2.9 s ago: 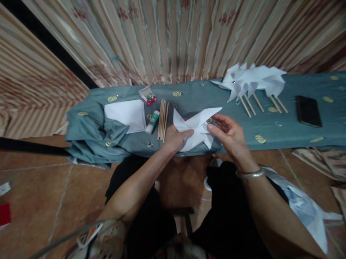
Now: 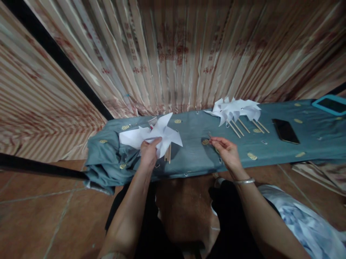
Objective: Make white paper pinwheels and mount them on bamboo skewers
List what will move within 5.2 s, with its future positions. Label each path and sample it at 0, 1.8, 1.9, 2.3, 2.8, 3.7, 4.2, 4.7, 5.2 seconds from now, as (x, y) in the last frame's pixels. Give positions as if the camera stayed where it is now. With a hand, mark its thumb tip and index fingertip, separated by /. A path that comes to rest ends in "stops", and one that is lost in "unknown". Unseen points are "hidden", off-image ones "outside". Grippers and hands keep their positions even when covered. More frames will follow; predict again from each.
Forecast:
white paper pinwheel: (162, 135) (120, 132) (120, 133) (122, 133) (124, 133) (169, 132) (179, 133) (183, 134) (186, 137)
small metal thumbtack: hidden hidden hidden hidden (161, 124) (184, 136) (198, 143) (193, 136) (188, 139)
left hand: (164, 138)/(160, 137) (120, 133)/(117, 132) (121, 134)/(118, 132) (122, 134)/(120, 131) (125, 133)/(121, 131) (170, 132)/(166, 131) (179, 134)/(177, 133) (182, 136)/(180, 133) (187, 138)/(185, 133)

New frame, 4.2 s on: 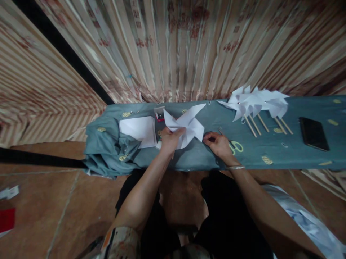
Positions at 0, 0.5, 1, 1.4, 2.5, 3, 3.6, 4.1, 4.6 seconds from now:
white paper pinwheel: (185, 127) (190, 129) (194, 133) (194, 133) (194, 135) (193, 134) (196, 136) (195, 139) (195, 140)
small metal thumbtack: (205, 139) (203, 134) (196, 135) (197, 135) (196, 138) (197, 137) (197, 139) hidden hidden
left hand: (186, 129)/(183, 128) (189, 131)/(187, 128) (195, 134)/(192, 127) (196, 134)/(193, 128) (195, 137)/(193, 129) (197, 137)/(194, 128) (198, 138)/(195, 130) (196, 141)/(193, 135) (197, 142)/(193, 139)
right hand: (205, 140)/(202, 140) (204, 134)/(204, 135) (196, 138)/(198, 137) (197, 138)/(199, 136) (196, 139)/(198, 138) (197, 138)/(197, 138) (198, 141)/(201, 131) (197, 143)/(198, 137) (197, 144)/(197, 137)

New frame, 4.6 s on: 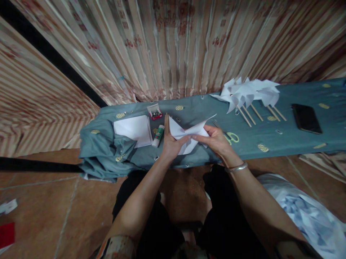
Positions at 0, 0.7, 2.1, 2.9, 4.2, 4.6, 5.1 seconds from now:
white paper pinwheel: (190, 134) (189, 135) (192, 138) stops
left hand: (192, 136)/(188, 134) (190, 136)/(188, 132) (193, 141)/(189, 136) stops
right hand: (192, 137)/(192, 131) (192, 136)/(192, 133) (194, 141)/(192, 137) stops

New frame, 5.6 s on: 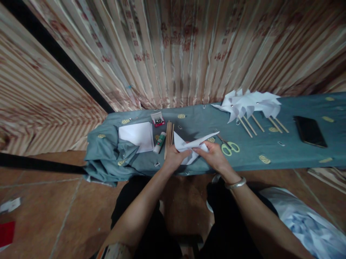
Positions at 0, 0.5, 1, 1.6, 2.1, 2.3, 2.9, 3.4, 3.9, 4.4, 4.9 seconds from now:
white paper pinwheel: (191, 146) (200, 148) (206, 153) (207, 154) (207, 154) (208, 154) (207, 150) (203, 142) (200, 145) stops
bamboo skewer: hidden (172, 131) (178, 142) (192, 146) (194, 146) (196, 146) (194, 148) (188, 152) (184, 156) (182, 167) (183, 166)
left hand: (194, 151)/(191, 145) (173, 140)/(175, 134) (176, 143)/(180, 138) (187, 151)/(188, 149) (188, 153)/(188, 151) (188, 154)/(188, 152) (189, 154)/(191, 152) (187, 154)/(192, 151) (187, 157)/(191, 154) (193, 156)/(193, 154) (189, 159)/(195, 156)
right hand: (193, 148)/(192, 146) (208, 148)/(201, 147) (216, 155)/(207, 149) (214, 154)/(206, 149) (212, 152)/(206, 147) (214, 151)/(207, 146) (211, 149)/(207, 147) (203, 143)/(204, 144) (200, 146)/(201, 145) stops

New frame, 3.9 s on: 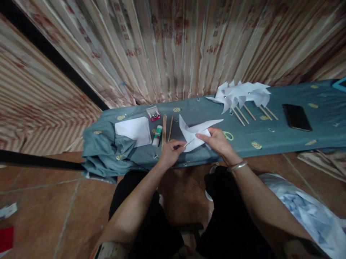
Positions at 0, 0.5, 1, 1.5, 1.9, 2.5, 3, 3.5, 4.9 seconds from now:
white paper pinwheel: (196, 135) (197, 135) (197, 135) (198, 135) (198, 134) (198, 135) (197, 136) (196, 136) (190, 143)
bamboo skewer: (181, 147) (179, 158) (180, 156) (183, 153) (184, 152) (186, 151) (185, 152) (185, 151) (180, 165)
left hand: (184, 148)/(187, 144) (189, 146)/(189, 144) (185, 149)/(191, 146) (192, 158)/(192, 145) (191, 154)/(192, 144) (190, 151)/(192, 145) (191, 152)/(192, 147) (188, 146)/(192, 147) (186, 158)/(184, 159)
right hand: (196, 135)/(196, 135) (195, 137)/(198, 135) (196, 138)/(198, 136) (196, 137)/(199, 135) (196, 135)/(199, 135) (195, 136)/(200, 135) (195, 138)/(198, 136) (194, 138)/(196, 136) (186, 143)/(190, 142)

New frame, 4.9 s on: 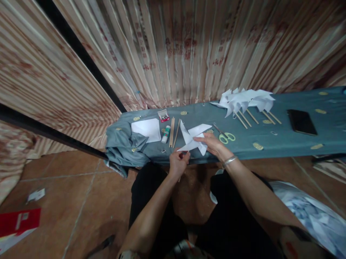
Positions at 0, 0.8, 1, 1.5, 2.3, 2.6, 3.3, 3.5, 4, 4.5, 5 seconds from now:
white paper pinwheel: (194, 139) (190, 143) stops
bamboo skewer: (185, 158) (185, 162) (186, 165) (186, 167) (188, 167) (189, 168) (187, 166) (188, 167) (189, 167) stops
left hand: (190, 153)/(189, 154) (187, 159)/(189, 153) (189, 160)/(190, 153) (189, 160)/(190, 160) (191, 161)/(193, 162) (192, 161)/(194, 163) (189, 158)/(195, 164) (189, 159)/(194, 163) (191, 160)/(194, 163) stops
right hand: (191, 139)/(194, 139) (191, 144)/(194, 143) (191, 144)/(195, 142) (191, 144)/(195, 143) (189, 145)/(196, 143) stops

